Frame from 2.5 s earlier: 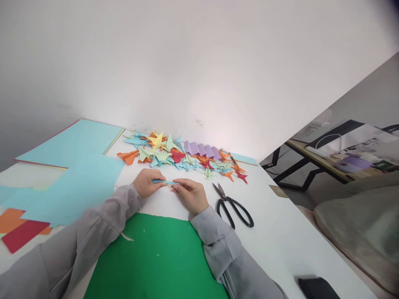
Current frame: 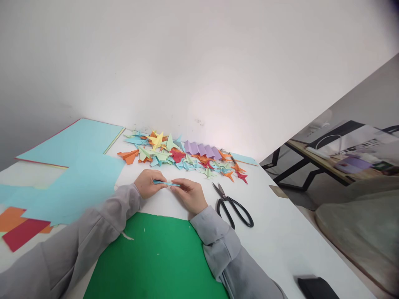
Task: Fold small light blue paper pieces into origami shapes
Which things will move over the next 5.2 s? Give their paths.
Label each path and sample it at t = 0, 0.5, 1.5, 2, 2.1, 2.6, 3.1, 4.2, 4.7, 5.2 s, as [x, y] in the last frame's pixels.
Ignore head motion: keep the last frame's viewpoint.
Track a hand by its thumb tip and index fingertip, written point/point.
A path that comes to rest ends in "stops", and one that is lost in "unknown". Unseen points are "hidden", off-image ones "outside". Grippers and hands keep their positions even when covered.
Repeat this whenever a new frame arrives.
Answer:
left hand: [167, 184]/[167, 185] [168, 186]/[168, 187] [170, 188]/[169, 189] [168, 188]/[169, 188] [169, 188]/[169, 188] [168, 188]/[169, 184] [170, 188]/[170, 184] [169, 176]/[171, 182] [169, 181]/[168, 181] [164, 179]/[169, 170]
right hand: [171, 188]/[171, 183] [171, 188]/[169, 187] [170, 189]/[170, 192] [170, 189]/[170, 192] [169, 190]/[168, 190] [172, 186]/[170, 192] [171, 186]/[169, 191] [173, 185]/[170, 190] [174, 184]/[171, 191] [177, 182]/[175, 187]

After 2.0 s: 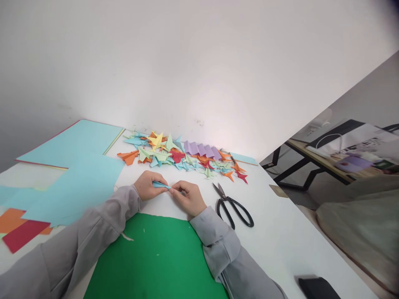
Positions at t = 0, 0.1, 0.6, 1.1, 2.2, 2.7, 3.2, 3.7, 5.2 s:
left hand: [168, 188]/[168, 188] [168, 189]/[168, 188] [168, 189]/[169, 185] [169, 189]/[170, 185] [168, 177]/[171, 183] [168, 182]/[168, 181] [164, 180]/[169, 171] [169, 187]/[172, 171] [172, 184]/[169, 180]
right hand: [169, 190]/[170, 192] [168, 190]/[167, 191] [171, 186]/[170, 192] [171, 186]/[169, 191] [172, 185]/[169, 190] [173, 185]/[171, 191] [177, 182]/[174, 187] [175, 183]/[173, 189] [174, 186]/[173, 191]

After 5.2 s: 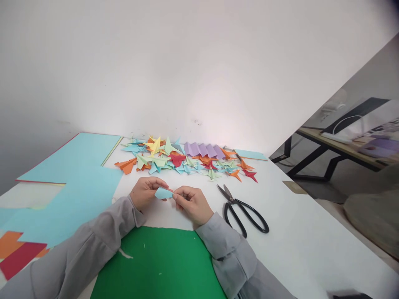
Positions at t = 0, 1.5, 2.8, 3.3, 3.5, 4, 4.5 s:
left hand: [170, 192]/[167, 188] [171, 192]/[172, 183] [170, 189]/[170, 178] [169, 187]/[168, 178] [169, 186]/[168, 178] [167, 185]/[168, 179] [171, 194]/[172, 189]
right hand: [173, 195]/[172, 200] [173, 195]/[172, 200] [174, 194]/[171, 198] [175, 193]/[169, 196] [174, 193]/[169, 196] [175, 193]/[170, 195] [175, 194]/[168, 194]

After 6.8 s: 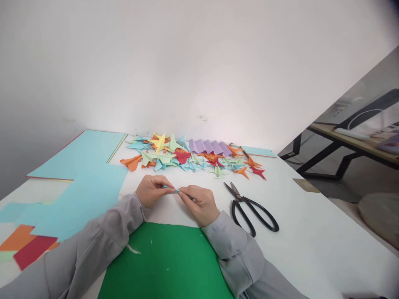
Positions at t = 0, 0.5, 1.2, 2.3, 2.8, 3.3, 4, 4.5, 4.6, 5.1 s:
left hand: [176, 190]/[175, 189] [176, 191]/[174, 188] [174, 188]/[172, 190] [176, 186]/[171, 193] [177, 200]/[178, 179] [176, 199]/[179, 180] [176, 196]/[180, 182] [176, 192]/[177, 189] stops

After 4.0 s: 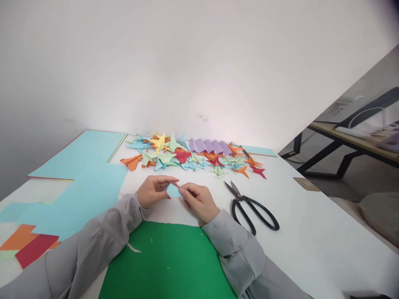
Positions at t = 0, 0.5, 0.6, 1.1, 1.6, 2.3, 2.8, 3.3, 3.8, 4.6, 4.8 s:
left hand: [176, 195]/[180, 182] [175, 191]/[177, 188] [176, 191]/[176, 190] [174, 190]/[177, 190] [174, 187]/[178, 190] [177, 191]/[177, 190] [177, 192]/[177, 190] [177, 191]/[179, 187] [178, 190]/[179, 189] [176, 186]/[175, 192] [174, 181]/[178, 190]

